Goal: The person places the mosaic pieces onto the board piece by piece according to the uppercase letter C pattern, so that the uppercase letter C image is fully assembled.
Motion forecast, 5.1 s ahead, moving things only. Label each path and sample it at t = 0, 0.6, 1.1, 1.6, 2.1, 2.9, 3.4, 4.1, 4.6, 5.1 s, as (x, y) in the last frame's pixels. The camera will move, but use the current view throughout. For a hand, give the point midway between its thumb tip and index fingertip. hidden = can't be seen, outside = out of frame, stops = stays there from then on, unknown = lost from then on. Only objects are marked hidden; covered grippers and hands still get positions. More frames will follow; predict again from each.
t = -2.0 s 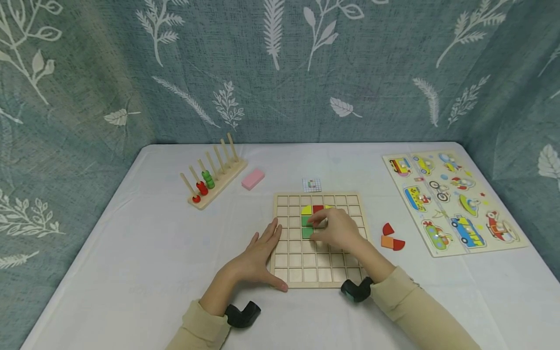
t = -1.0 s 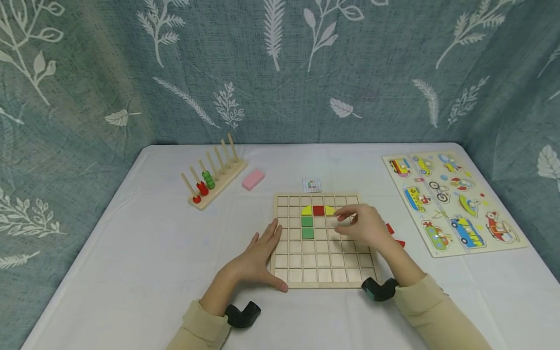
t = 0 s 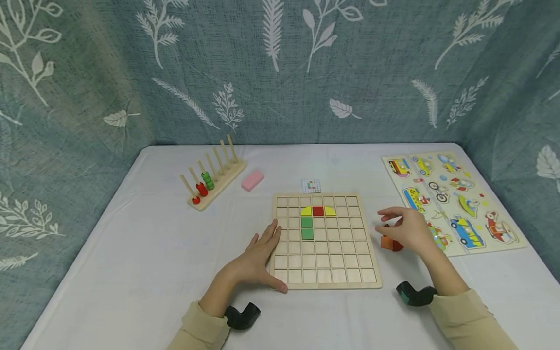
red quarter-circle tile: (386, 227) (386, 227) (386, 230) (386, 228) (387, 229) (391, 229) (391, 229) (384, 228) (371, 233) (356, 237)
right hand: (363, 220) (370, 224) (373, 228) (371, 230) (372, 229) (376, 230) (378, 229) (370, 228) (359, 233) (344, 238)

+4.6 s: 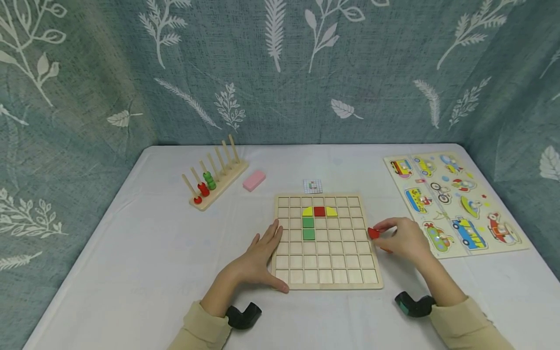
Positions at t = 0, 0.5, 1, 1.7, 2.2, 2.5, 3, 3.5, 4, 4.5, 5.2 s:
red quarter-circle tile: (373, 233) (358, 237) (342, 240) (323, 244) (314, 246) (312, 246) stops
right hand: (360, 234) (346, 238) (330, 241) (312, 244) (304, 246) (301, 246) (299, 246) (298, 246) (299, 245) (305, 242) (317, 237)

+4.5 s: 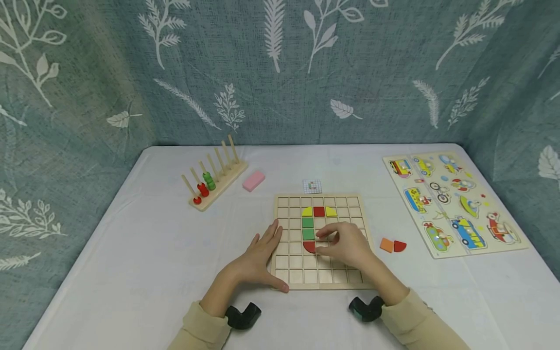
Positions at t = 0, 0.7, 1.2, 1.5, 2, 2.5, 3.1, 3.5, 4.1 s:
right hand: (304, 242) (316, 237) (332, 235) (343, 235) (357, 237) (364, 238) (371, 242) (373, 244) (375, 245)

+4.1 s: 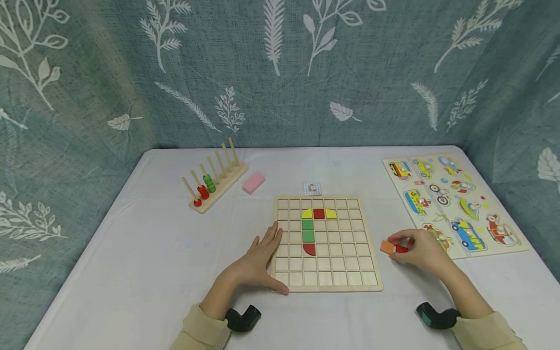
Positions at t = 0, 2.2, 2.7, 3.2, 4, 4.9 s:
orange square tile: (388, 247) (372, 244) (359, 243) (347, 243) (330, 246) (323, 249)
right hand: (375, 247) (362, 242) (348, 241) (337, 241) (321, 245) (313, 247)

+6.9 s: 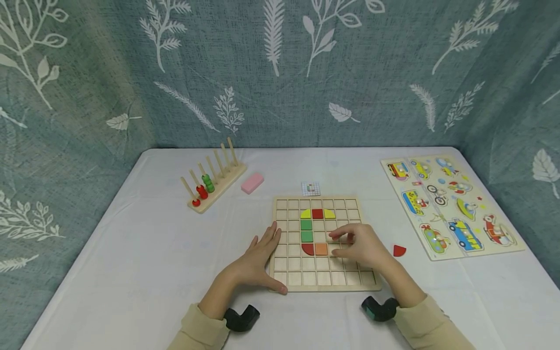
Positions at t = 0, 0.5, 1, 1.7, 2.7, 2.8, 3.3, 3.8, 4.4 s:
right hand: (318, 243) (329, 242) (345, 242) (366, 243) (380, 248) stops

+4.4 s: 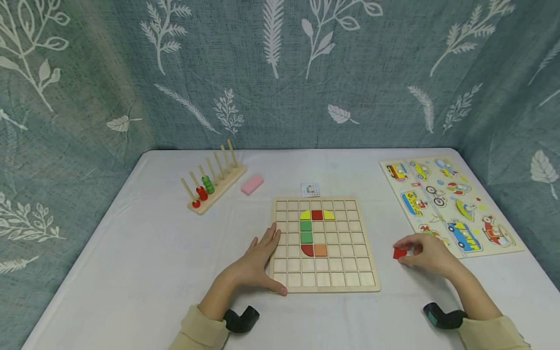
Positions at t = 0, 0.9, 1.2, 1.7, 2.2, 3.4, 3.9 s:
red quarter-circle tile: (399, 253) (395, 251) (390, 249) (378, 248) (368, 247) (349, 245) (341, 247)
right hand: (381, 252) (378, 249) (374, 248) (362, 245) (352, 247) (333, 244) (326, 245)

